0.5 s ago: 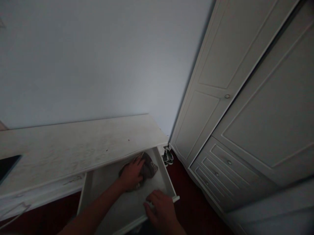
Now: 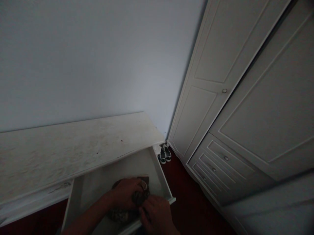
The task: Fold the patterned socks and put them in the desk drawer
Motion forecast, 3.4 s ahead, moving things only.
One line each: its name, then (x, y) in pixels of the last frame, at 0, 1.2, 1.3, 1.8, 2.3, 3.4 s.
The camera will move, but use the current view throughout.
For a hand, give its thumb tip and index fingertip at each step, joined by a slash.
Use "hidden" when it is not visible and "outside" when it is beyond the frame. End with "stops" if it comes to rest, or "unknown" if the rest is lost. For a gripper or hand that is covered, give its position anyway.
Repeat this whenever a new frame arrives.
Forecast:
gray-brown patterned cloth: (130, 198) (144, 196) (138, 199) (101, 200) (131, 174) (116, 184)
left hand: (137, 207)/(142, 199) (149, 198)/(150, 194) (146, 202)/(147, 197) (95, 202)/(110, 184) (135, 165)/(134, 156) (121, 173)/(121, 160)
right hand: (140, 211)/(141, 210) (144, 206)/(144, 211) (145, 205)/(145, 211) (145, 203)/(146, 211) stops

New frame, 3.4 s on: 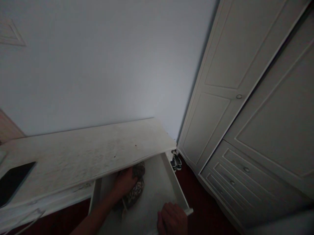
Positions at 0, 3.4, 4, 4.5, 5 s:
gray-brown patterned cloth: (130, 189) (148, 197) (120, 198) (158, 188) (125, 208)
left hand: (135, 178)/(135, 164) (149, 197)/(158, 192) (118, 194)/(130, 183) (163, 189)/(167, 186) (122, 216)/(135, 203)
right hand: (163, 209)/(162, 218) (156, 213)/(161, 217) (159, 211)/(162, 218) (162, 213)/(161, 218) (161, 213)/(161, 219)

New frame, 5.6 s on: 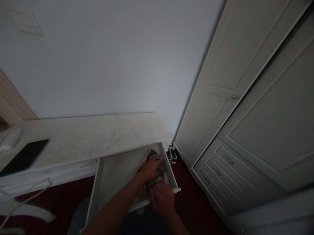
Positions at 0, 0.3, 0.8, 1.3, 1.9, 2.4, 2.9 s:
gray-brown patterned cloth: (154, 170) (134, 187) (128, 169) (141, 187) (130, 170) (135, 186) (129, 169)
left hand: (157, 171)/(159, 164) (137, 190)/(142, 188) (129, 162)/(134, 153) (145, 189)/(149, 189) (130, 160)/(136, 153) (133, 192)/(141, 191) (131, 154)/(138, 149)

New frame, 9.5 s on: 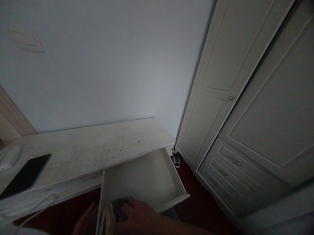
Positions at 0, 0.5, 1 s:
gray-brown patterned cloth: (116, 214) (153, 212) (126, 219)
right hand: outside/(116, 227) outside/(153, 211) outside/(129, 229)

